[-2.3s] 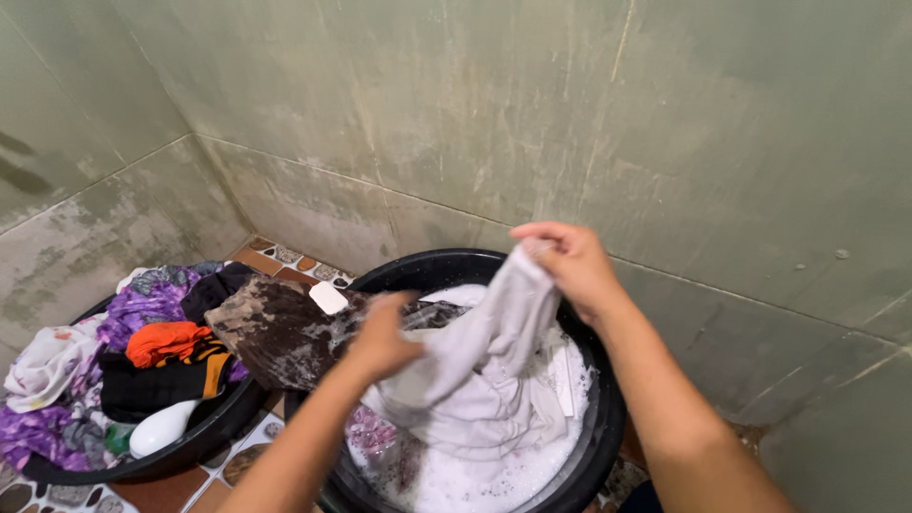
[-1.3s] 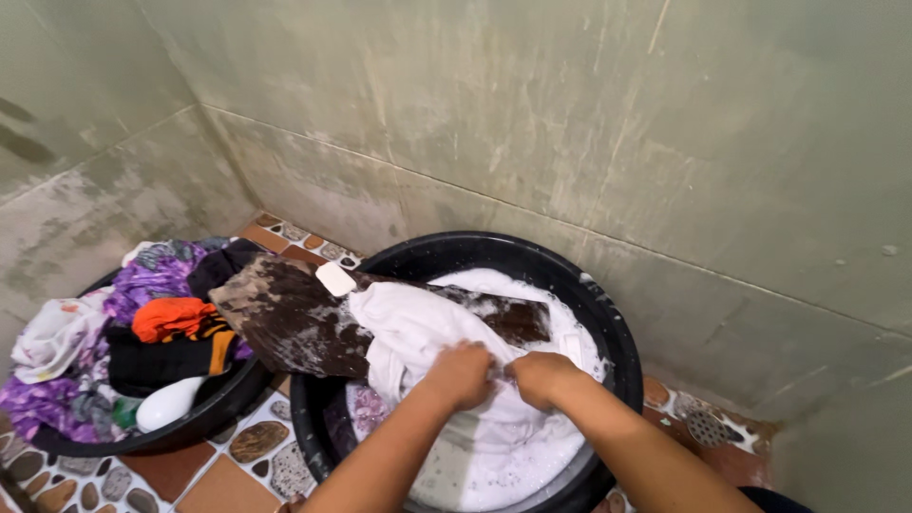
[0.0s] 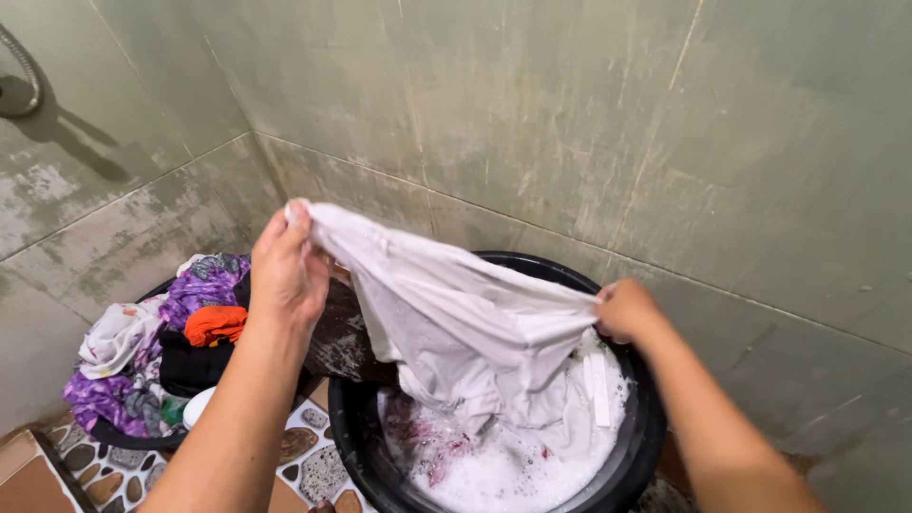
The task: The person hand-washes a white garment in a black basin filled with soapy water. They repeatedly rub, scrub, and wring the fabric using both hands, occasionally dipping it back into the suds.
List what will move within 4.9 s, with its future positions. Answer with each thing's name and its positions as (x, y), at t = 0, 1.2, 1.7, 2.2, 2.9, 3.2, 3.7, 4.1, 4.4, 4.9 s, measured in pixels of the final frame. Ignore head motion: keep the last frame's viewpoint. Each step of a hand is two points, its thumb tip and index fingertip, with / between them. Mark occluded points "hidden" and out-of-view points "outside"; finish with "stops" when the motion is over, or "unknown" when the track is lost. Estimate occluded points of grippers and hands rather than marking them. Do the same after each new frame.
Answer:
white garment: (470, 328) (469, 371) (491, 373) (493, 353) (490, 339) (499, 340) (512, 369) (514, 370) (510, 355) (491, 379)
left hand: (302, 203)/(311, 201) (522, 386)/(495, 374) (492, 294)/(500, 297) (452, 270)/(503, 283) (424, 260)/(495, 269) (401, 280)/(457, 283) (481, 298)/(507, 314) (498, 337)/(494, 322) (412, 323)/(412, 306) (413, 318)/(412, 323)
right hand: (588, 309)/(591, 306) (559, 390)/(562, 393) (538, 369)/(537, 371) (509, 381)/(495, 365) (505, 326)/(486, 335) (556, 303)/(540, 274) (571, 316)/(570, 299) (546, 320)/(553, 315) (586, 277)/(594, 278) (563, 375)/(573, 335)

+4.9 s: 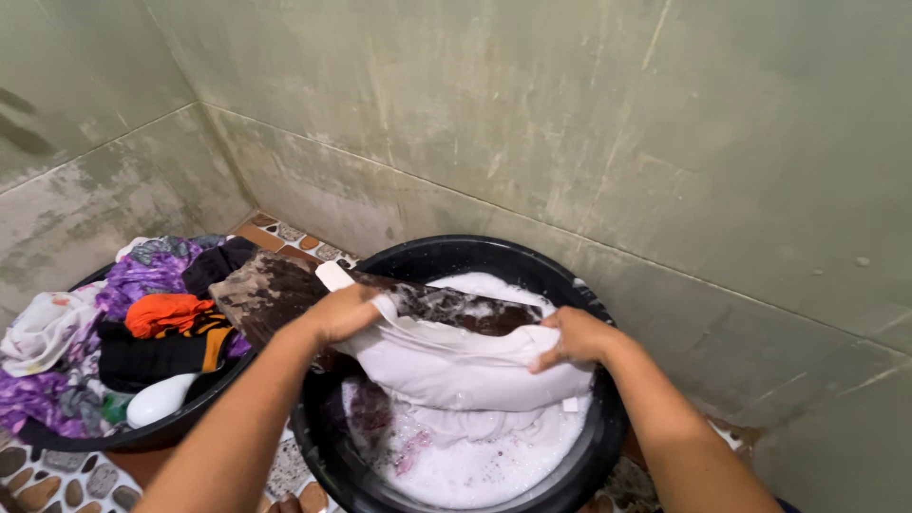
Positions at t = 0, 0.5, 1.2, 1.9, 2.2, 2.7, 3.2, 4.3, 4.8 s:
white garment: (463, 370) (460, 379) (454, 424) (452, 375) (450, 375) (461, 367) (422, 367) (435, 364) (441, 370)
white scrub brush with handle: (573, 402) hidden hidden (575, 383) (570, 361) (357, 304) (459, 296) (508, 294) (553, 334)
left hand: (382, 310)/(381, 315) (420, 345)/(424, 325) (393, 369)/(391, 358) (358, 329)/(345, 323) (359, 325)/(344, 324) (350, 336)/(342, 332) (349, 334)/(343, 326) (348, 339)/(340, 330) (340, 338)/(343, 326)
right hand: (535, 363)/(545, 323) (508, 374)/(515, 346) (499, 416)/(496, 394) (564, 375)/(584, 376) (567, 368)/(592, 354) (377, 337)/(408, 298) (443, 328)/(470, 287) (504, 335)/(537, 302) (539, 362)/(581, 330)

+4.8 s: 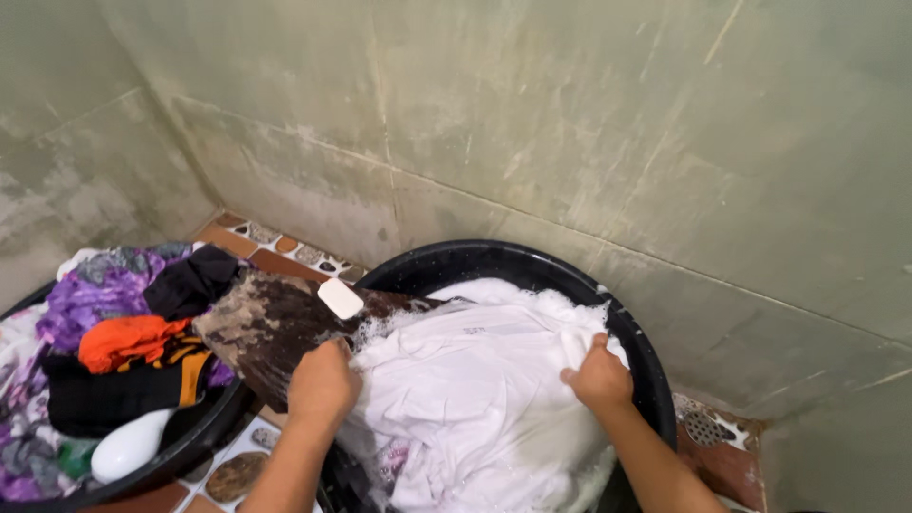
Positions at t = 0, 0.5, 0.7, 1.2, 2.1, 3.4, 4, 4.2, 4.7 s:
white garment: (463, 399) (467, 401) (466, 401) (468, 397) (492, 385) (534, 458) (514, 399) (490, 396) (505, 382)
white scrub brush with handle: (577, 349) (547, 356) (547, 349) (578, 344) (390, 336) (580, 400) (591, 325) (537, 314) (394, 342)
left hand: (346, 372)/(347, 356) (349, 363)/(345, 353) (347, 365)/(349, 353) (347, 369)/(348, 355) (349, 368)/(344, 361) (477, 397)/(486, 377) (412, 344)/(417, 349) (381, 349)/(375, 342) (376, 364)/(367, 354)
right hand: (556, 375)/(596, 337) (526, 382)/(570, 339) (533, 380)/(572, 339) (567, 368)/(603, 335) (401, 375)/(425, 313) (606, 433)/(561, 389) (595, 346)/(591, 297) (526, 344)/(557, 299) (407, 378)/(429, 342)

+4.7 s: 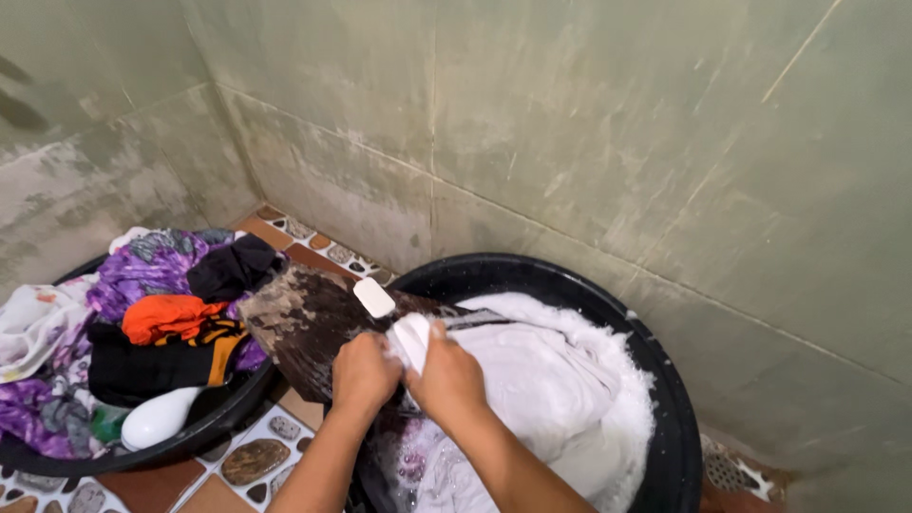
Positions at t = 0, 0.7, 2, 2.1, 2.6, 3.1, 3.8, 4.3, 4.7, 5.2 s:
white garment: (520, 392) (497, 392) (481, 405) (484, 403) (479, 400) (470, 394) (483, 397) (489, 397) (505, 398) (509, 396)
white scrub brush with handle: (412, 341) (464, 362) (571, 378) (548, 369) (566, 369) (527, 335) (575, 360) (556, 370) (401, 354) (595, 333)
left hand: (394, 360)/(386, 350) (380, 357)/(382, 346) (378, 358)/(380, 347) (380, 358)/(381, 345) (376, 358)/(376, 348) (378, 359)/(379, 348) (376, 360)/(374, 353) (378, 358)/(374, 349) (379, 358)/(375, 349) (395, 340)/(394, 335)
right hand: (421, 377)/(446, 344) (452, 394)/(492, 348) (558, 405)/(598, 375) (536, 399)/(576, 355) (556, 398)/(593, 359) (510, 359)/(534, 325) (553, 386)/(592, 355) (537, 397)/(583, 357) (400, 401)/(438, 347) (602, 368)/(614, 320)

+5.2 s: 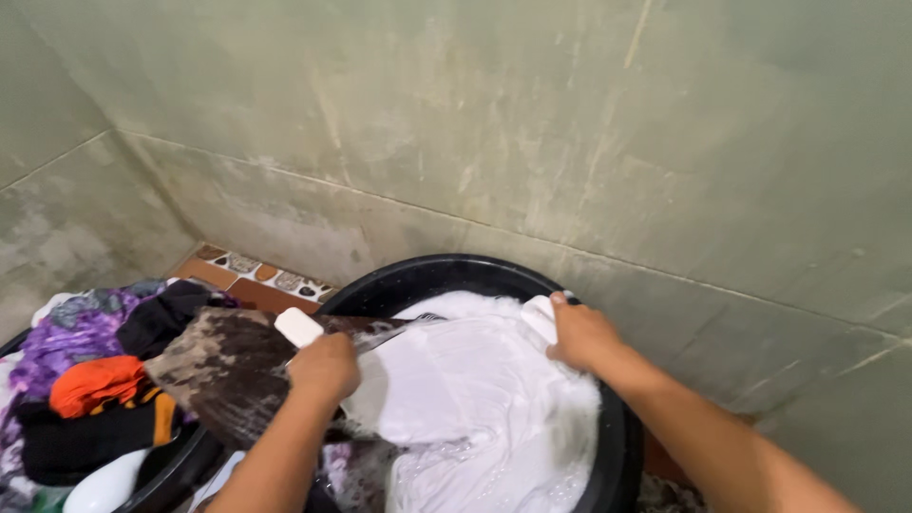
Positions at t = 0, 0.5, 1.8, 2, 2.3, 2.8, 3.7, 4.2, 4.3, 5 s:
white garment: (463, 399) (496, 380) (433, 423) (414, 417) (423, 411) (404, 416) (427, 395) (431, 394) (432, 391) (415, 412)
white scrub brush with handle: (542, 321) (579, 353) (524, 356) (519, 405) (515, 400) (495, 429) (373, 355) (383, 357) (377, 357) (451, 370)
left hand: (341, 363)/(342, 358) (479, 324)/(469, 309) (376, 366)/(373, 333) (424, 364)/(413, 334) (428, 327)/(428, 318) (365, 309)/(361, 297) (350, 377)/(339, 342) (352, 372)/(341, 347) stops
right hand: (552, 354)/(558, 304) (609, 389)/(601, 346) (528, 386)/(532, 360) (524, 422)/(506, 397) (522, 422)/(501, 393) (512, 447)/(486, 423) (397, 393)/(413, 347) (401, 389)/(425, 337) (400, 395)/(422, 340) (449, 399)/(478, 341)

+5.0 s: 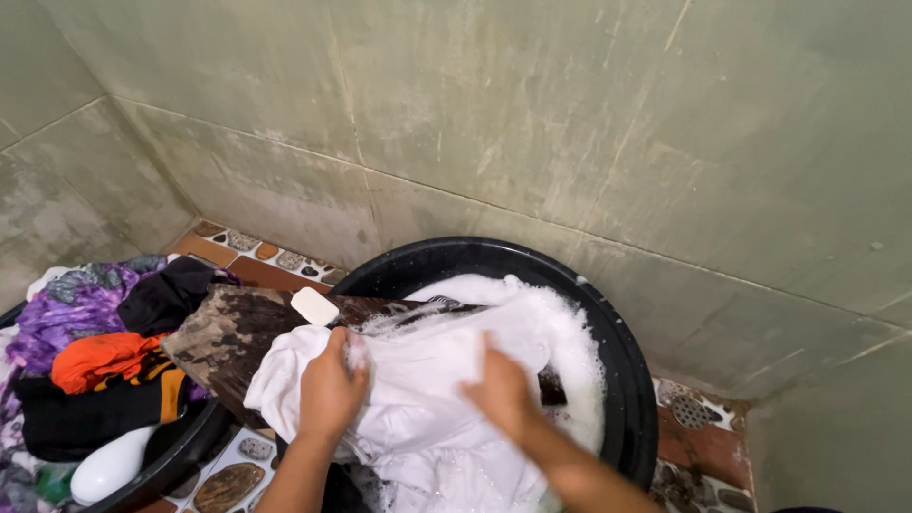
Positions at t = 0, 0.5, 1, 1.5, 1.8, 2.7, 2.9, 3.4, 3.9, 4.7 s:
white garment: (428, 399) (452, 385) (414, 390) (428, 391) (420, 399) (454, 394) (451, 393) (431, 362) (439, 373) (408, 391)
white scrub brush with handle: (460, 358) (389, 363) (447, 353) (522, 311) (434, 333) (519, 428) (514, 430) (524, 476) (619, 313) (430, 332)
left hand: (361, 363)/(351, 339) (362, 361)/(351, 337) (359, 360)/(352, 339) (356, 365)/(345, 338) (358, 362)/(350, 342) (452, 339)/(462, 330) (467, 300)/(471, 293) (379, 225)/(380, 217) (254, 334)/(276, 294) (300, 377)/(288, 367)
right hand: (459, 386)/(487, 329) (402, 405)/(434, 347) (441, 387)/(478, 329) (490, 345)/(516, 302) (436, 369)/(460, 317) (521, 439)/(515, 408) (516, 445)/(496, 409) (540, 499)/(508, 464) (628, 321)/(603, 298) (429, 363)/(450, 305)

